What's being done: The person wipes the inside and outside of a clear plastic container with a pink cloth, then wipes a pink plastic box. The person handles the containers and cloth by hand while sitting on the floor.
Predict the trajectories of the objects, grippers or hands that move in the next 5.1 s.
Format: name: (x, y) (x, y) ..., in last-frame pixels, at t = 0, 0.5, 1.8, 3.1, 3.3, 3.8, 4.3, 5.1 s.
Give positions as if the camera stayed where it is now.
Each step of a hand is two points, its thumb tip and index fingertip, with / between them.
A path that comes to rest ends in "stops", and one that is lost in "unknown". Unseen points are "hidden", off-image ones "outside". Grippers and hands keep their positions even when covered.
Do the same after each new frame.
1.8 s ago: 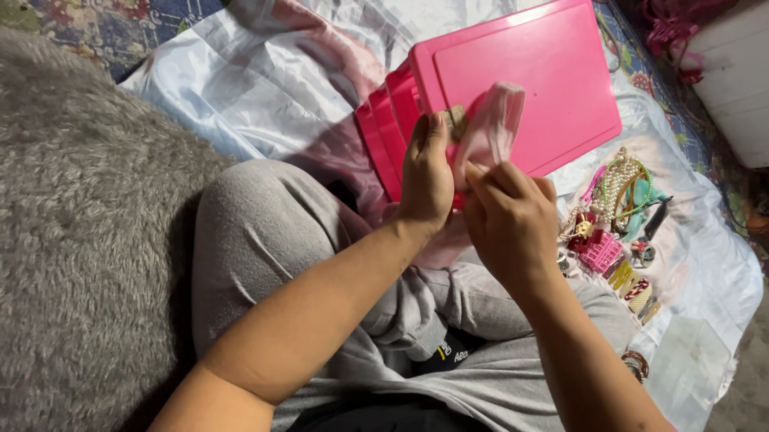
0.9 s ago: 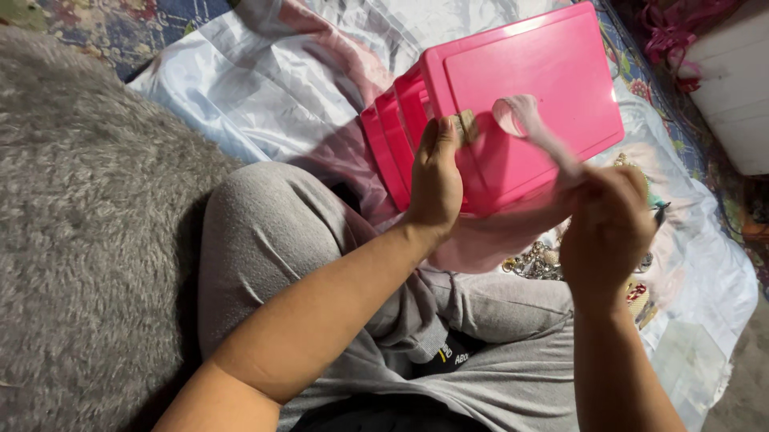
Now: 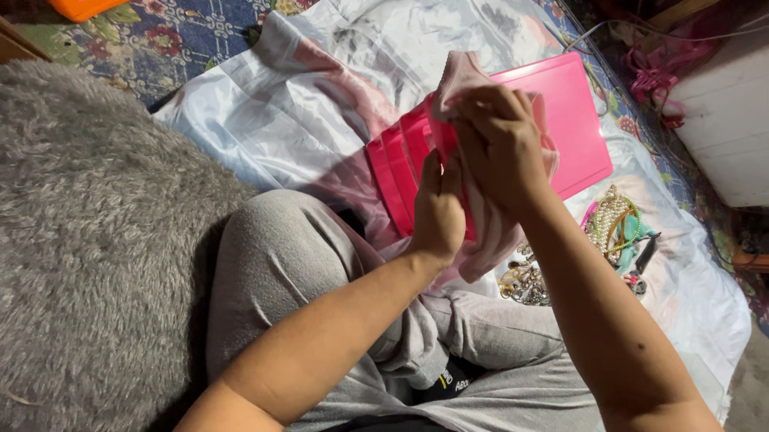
pink plastic box: (495, 142) (500, 142) (495, 150) (496, 152) (499, 146) (502, 158) (504, 164) (504, 157)
pale pink cloth: (490, 180) (499, 189) (491, 213) (505, 182) (509, 183) (546, 167) (570, 155) (564, 182)
left hand: (451, 163)/(451, 148) (450, 159)/(454, 148) (440, 113)/(442, 115) (462, 127)/(452, 139) (462, 132)/(452, 142) (463, 129)/(456, 143) (458, 136)/(452, 148) (467, 130)/(446, 129)
right hand: (461, 123)/(451, 107) (474, 106)/(467, 88) (471, 141)/(482, 133) (512, 93)/(512, 88) (501, 105)/(497, 99) (551, 80)/(552, 75) (539, 92)/(541, 85) (599, 82)/(602, 85)

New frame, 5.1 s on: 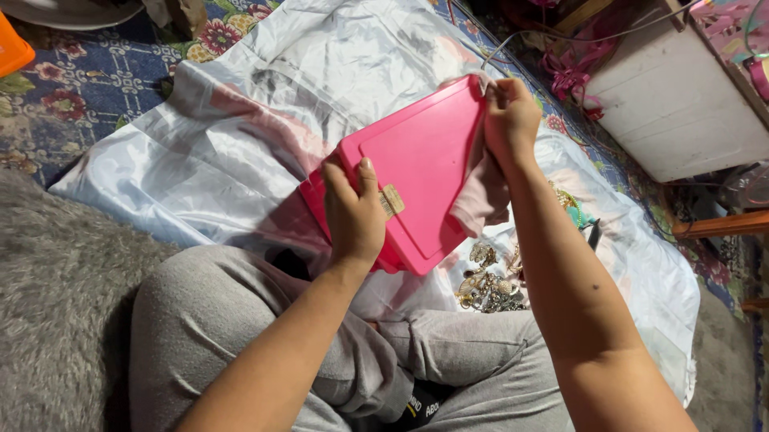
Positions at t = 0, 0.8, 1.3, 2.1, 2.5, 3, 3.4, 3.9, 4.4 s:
pink plastic box: (408, 178) (409, 175) (429, 176) (428, 187) stops
pale pink cloth: (483, 182) (494, 178) (513, 170) (516, 181) (516, 262) (517, 240) (482, 261) (483, 248) (491, 227)
left hand: (366, 160)/(348, 161) (405, 135)/(385, 103) (408, 132)/(390, 105) (395, 130)/(395, 131) (393, 126)/(389, 130) stops
right hand: (488, 86)/(493, 87) (488, 96)/(490, 97) (491, 106)/(496, 107) (520, 158)/(524, 151) (532, 213)/(530, 205) (533, 201)/(535, 194) (503, 229)/(500, 223) (497, 241)/(492, 238) (543, 183)/(556, 179)

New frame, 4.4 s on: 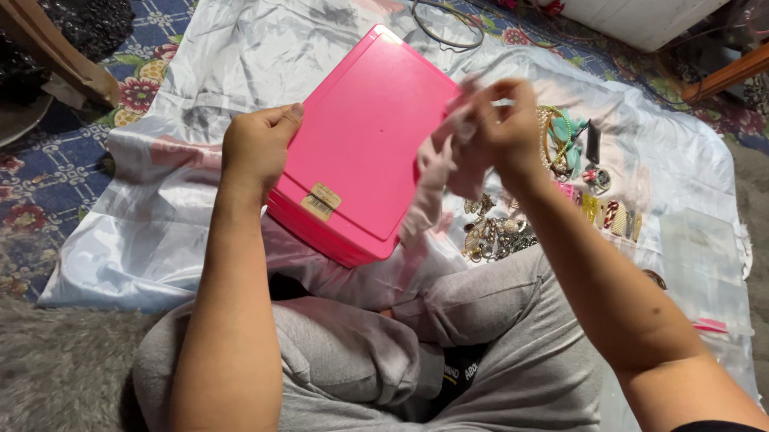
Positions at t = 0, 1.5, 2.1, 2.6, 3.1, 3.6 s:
pale pink cloth: (447, 162) (446, 143) (471, 156) (444, 215) (446, 208) (474, 155)
left hand: (301, 107)/(306, 111) (295, 107)/(300, 112) (292, 107)/(297, 113) (293, 106)/(299, 111) (294, 105)/(299, 109) (313, 123)/(316, 126)
right hand: (480, 97)/(492, 86) (460, 90)/(458, 82) (467, 125)/(472, 110) (442, 180)/(437, 173) (442, 177)/(437, 168) (473, 107)/(469, 98)

